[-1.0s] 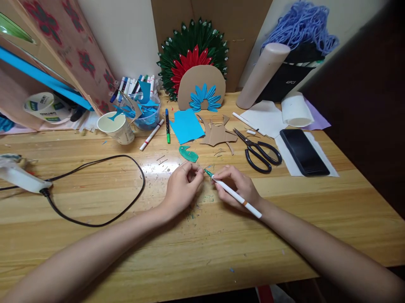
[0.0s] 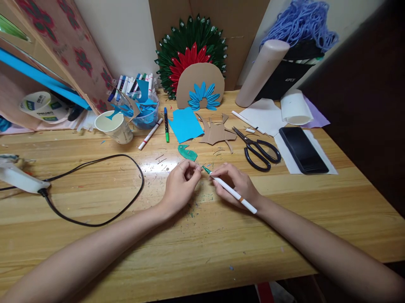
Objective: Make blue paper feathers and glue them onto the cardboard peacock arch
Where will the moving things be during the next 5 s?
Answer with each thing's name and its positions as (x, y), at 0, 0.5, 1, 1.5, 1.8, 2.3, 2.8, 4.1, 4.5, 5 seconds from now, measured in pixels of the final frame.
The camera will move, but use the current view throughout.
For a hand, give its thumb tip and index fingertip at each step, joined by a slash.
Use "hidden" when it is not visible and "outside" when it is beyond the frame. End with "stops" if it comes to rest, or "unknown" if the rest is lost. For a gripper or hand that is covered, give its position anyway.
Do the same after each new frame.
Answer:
white marker with green tip: (230, 190) (234, 175) (236, 175) (232, 191) (232, 190) (236, 187) (234, 173) (235, 190) (235, 188) (235, 187)
thin cardboard strip: (202, 167) (208, 170) (210, 172) (202, 167) (202, 167) (203, 167) (208, 169) (203, 167) stops
left hand: (201, 168)/(200, 173) (203, 174)/(203, 178) (206, 175)/(208, 180) (202, 169)/(203, 174) (202, 169)/(203, 174) (203, 169)/(204, 174) (206, 174)/(208, 179) (203, 168)/(203, 174) stops
right hand: (215, 182)/(213, 177) (214, 173)/(217, 164) (219, 169)/(218, 164) (220, 185)/(211, 178) (220, 184)/(213, 177) (220, 182)/(215, 174) (217, 171)/(215, 167) (224, 187)/(215, 179) stops

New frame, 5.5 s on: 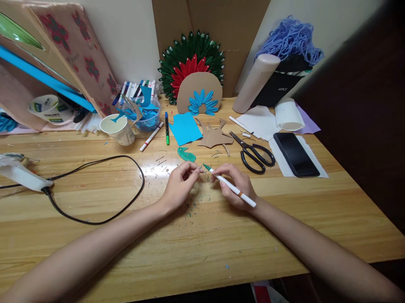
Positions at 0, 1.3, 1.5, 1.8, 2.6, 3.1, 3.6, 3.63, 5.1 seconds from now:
white marker with green tip: (230, 186) (230, 178) (233, 177) (232, 178) (238, 175) (238, 176) (239, 174) (239, 175) (244, 171)
thin cardboard strip: (202, 167) (210, 175) (208, 179) (210, 177) (205, 170) stops
left hand: (201, 169)/(201, 174) (209, 177)/(206, 177) (210, 182)/(202, 182) (212, 184)/(206, 181) (208, 173)/(205, 170) (208, 172)/(205, 170) (208, 173)/(205, 171) (208, 173)/(205, 171) (206, 170)/(204, 167)
right hand: (220, 182)/(214, 174) (213, 181)/(219, 171) (215, 180)/(221, 171) (219, 177)/(220, 171) (223, 174)/(220, 173) (223, 175)/(219, 173) (224, 173)/(220, 172) (223, 174)/(220, 172) (228, 167)/(225, 164)

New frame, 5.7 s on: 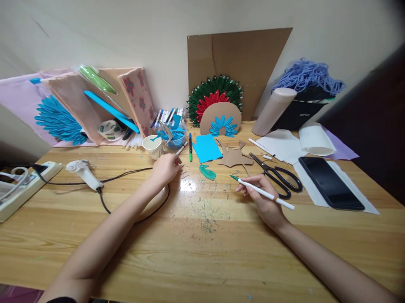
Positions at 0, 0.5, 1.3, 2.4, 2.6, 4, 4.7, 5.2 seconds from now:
white marker with green tip: (261, 192) (261, 192) (261, 193) (252, 193) (254, 193) (252, 203) (252, 202) (254, 199)
thin cardboard strip: (185, 173) (185, 173) hidden (232, 188) (232, 190) (223, 182) stops
left hand: (182, 167)/(181, 166) (182, 171)/(179, 175) (186, 168)/(184, 174) (230, 190)/(229, 190) (230, 190)/(230, 196) (225, 181)/(224, 184) stops
right hand: (246, 185)/(243, 182) (246, 185)/(243, 182) (244, 187)/(241, 183) (234, 193)/(237, 187) (236, 192)/(239, 186) (242, 201)/(239, 193) (241, 200)/(239, 192) (242, 197)/(240, 189)

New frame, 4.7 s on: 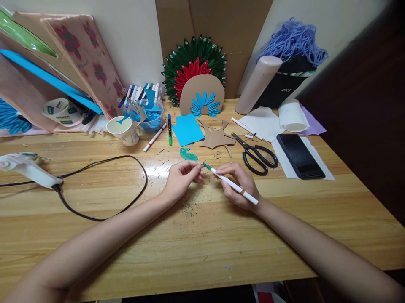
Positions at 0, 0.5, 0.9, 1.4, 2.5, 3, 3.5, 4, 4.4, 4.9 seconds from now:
white marker with green tip: (232, 183) (233, 180) (232, 181) (236, 171) (229, 179) (239, 169) stops
thin cardboard strip: (203, 165) (204, 163) (204, 163) (207, 167) (210, 175) (208, 169) stops
left hand: (206, 165)/(204, 168) (205, 165)/(205, 168) (205, 165)/(205, 168) (207, 168)/(207, 173) (209, 173)/(203, 174) stops
right hand: (221, 182)/(218, 175) (222, 180)/(220, 172) (221, 180)/(219, 173) (225, 172)/(220, 163) (216, 180)/(215, 175) (233, 166)/(222, 164) (227, 168)/(220, 170) stops

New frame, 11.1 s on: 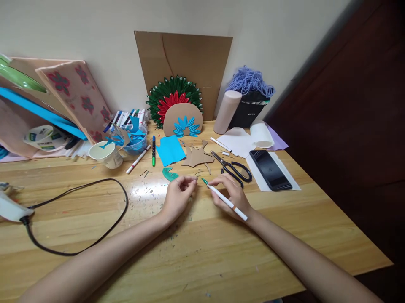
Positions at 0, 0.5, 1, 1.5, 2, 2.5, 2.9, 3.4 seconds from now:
white marker with green tip: (225, 199) (221, 198) (222, 196) (226, 195) (229, 190) (223, 196) (228, 203) (223, 205)
thin cardboard strip: (197, 178) (197, 182) (198, 181) (198, 181) (199, 183) (205, 189) (201, 184) (200, 183)
left hand: (198, 181)/(197, 181) (198, 183)/(197, 182) (198, 182)/(198, 182) (198, 182)/(197, 182) (199, 185)/(199, 185) (204, 192)/(205, 194) (200, 184)/(201, 187) (200, 184)/(201, 188)

